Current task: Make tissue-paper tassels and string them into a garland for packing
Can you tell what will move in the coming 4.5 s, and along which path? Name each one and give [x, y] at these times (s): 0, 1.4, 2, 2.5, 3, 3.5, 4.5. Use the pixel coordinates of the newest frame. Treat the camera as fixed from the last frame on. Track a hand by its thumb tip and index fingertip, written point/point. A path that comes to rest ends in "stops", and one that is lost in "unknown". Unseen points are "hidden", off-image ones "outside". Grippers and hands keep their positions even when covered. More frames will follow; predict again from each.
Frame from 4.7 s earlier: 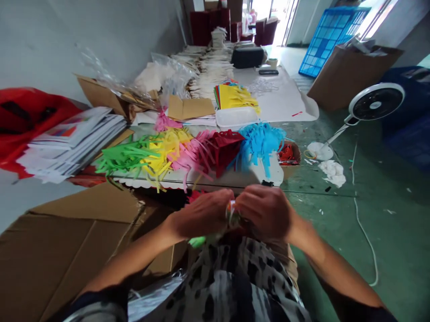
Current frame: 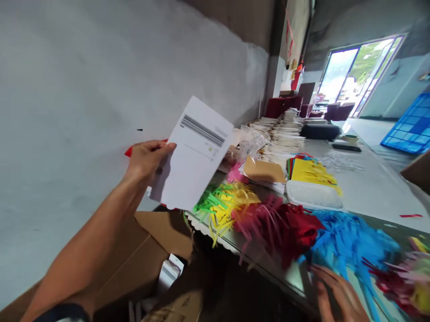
white printed tassel packaging sleeve: [193, 154] [320, 252] [308, 244] [309, 239] [310, 234] [313, 234] [315, 244]
left hand: [177, 146]/[173, 151] [330, 318]/[341, 303] [300, 298]/[299, 292] [298, 284]/[297, 271] [301, 283]/[301, 281] [298, 278]/[295, 272] [304, 289]/[310, 268]

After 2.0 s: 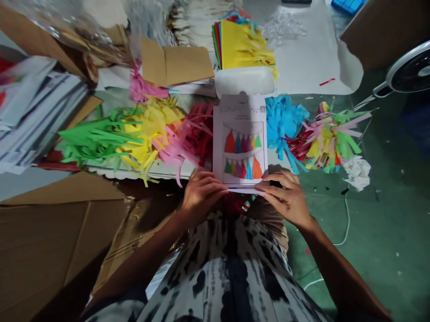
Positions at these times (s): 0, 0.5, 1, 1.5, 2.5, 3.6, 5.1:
white printed tassel packaging sleeve: [241, 145] [241, 139] [241, 136] [243, 134] [245, 143] [249, 160] [258, 175]
left hand: [227, 191]/[227, 187] [228, 181]/[227, 172] [228, 181]/[229, 179] [227, 177]/[225, 174] [231, 183]/[235, 166] [238, 198]/[238, 183] [248, 177]/[244, 172]
right hand: [262, 191]/[257, 188] [258, 182]/[258, 172] [257, 183]/[252, 178] [253, 179]/[252, 182] [251, 195]/[243, 191] [257, 221]/[253, 205] unknown

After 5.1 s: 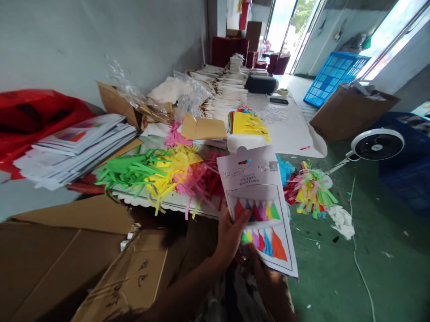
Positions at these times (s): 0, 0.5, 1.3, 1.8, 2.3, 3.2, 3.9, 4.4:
white printed tassel packaging sleeve: [258, 211] [250, 199] [273, 210] [283, 207] [273, 250] [272, 249] [260, 242] [263, 230]
left hand: [251, 211]/[247, 208] [221, 197]/[248, 193] [257, 200]/[249, 195] [263, 212]/[256, 211] [275, 224]/[269, 198] [260, 224]/[262, 220] [255, 211]/[255, 215] [252, 219]/[256, 204]

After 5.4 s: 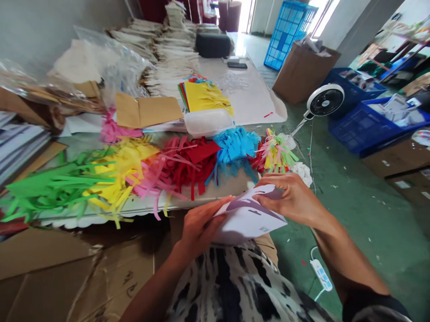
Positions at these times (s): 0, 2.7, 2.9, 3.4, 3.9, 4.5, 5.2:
white printed tassel packaging sleeve: [247, 217] [230, 207] [231, 204] [232, 207] [235, 213] [232, 222] [233, 224]
right hand: [254, 195]/[257, 199] [259, 189]/[264, 180] [261, 188]/[262, 184] [261, 187]/[263, 190] [262, 187]/[264, 178] [258, 192]/[259, 186] [256, 195]/[260, 196]

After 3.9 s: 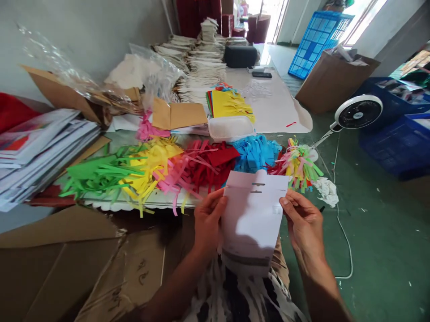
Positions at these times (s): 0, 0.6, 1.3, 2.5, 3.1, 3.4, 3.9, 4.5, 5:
white printed tassel packaging sleeve: [251, 221] [247, 230] [248, 231] [248, 249] [248, 245] [244, 241] stops
left hand: [225, 196]/[223, 189] [223, 198]/[221, 194] [227, 198]/[224, 193] [238, 219]/[241, 213] [234, 210]/[237, 197] [233, 210]/[239, 207] [225, 207]/[232, 199] [226, 207]/[226, 202] [225, 210]/[229, 202]
right hand: [282, 198]/[285, 189] [277, 202]/[278, 197] [275, 205]/[279, 207] [258, 223]/[253, 209] [259, 212]/[259, 195] [263, 211]/[258, 207] [269, 222]/[262, 200] [268, 210]/[265, 209] [267, 209]/[261, 205]

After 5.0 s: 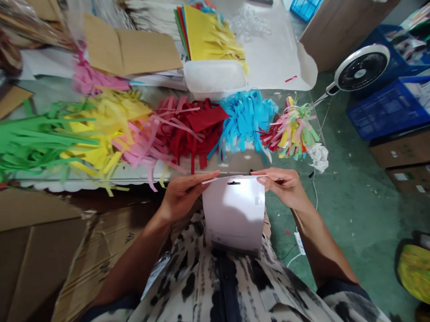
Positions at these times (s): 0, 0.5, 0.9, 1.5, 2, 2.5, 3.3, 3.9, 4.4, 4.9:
left hand: [211, 183]/[216, 174] [211, 183]/[218, 184] [205, 191]/[217, 192] [214, 189]/[209, 175] [215, 175]/[226, 188] [227, 171]/[231, 188] [237, 188]/[239, 192] [245, 195]/[243, 190] [245, 207]/[243, 190] [241, 208]/[242, 190]
right hand: [259, 179]/[252, 175] [261, 180]/[254, 183] [268, 189]/[254, 190] [262, 191]/[261, 177] [257, 188]/[255, 192] [239, 194]/[233, 173] [243, 198]/[235, 174] [246, 192]/[239, 175] [242, 192]/[237, 179] [241, 192]/[236, 180]

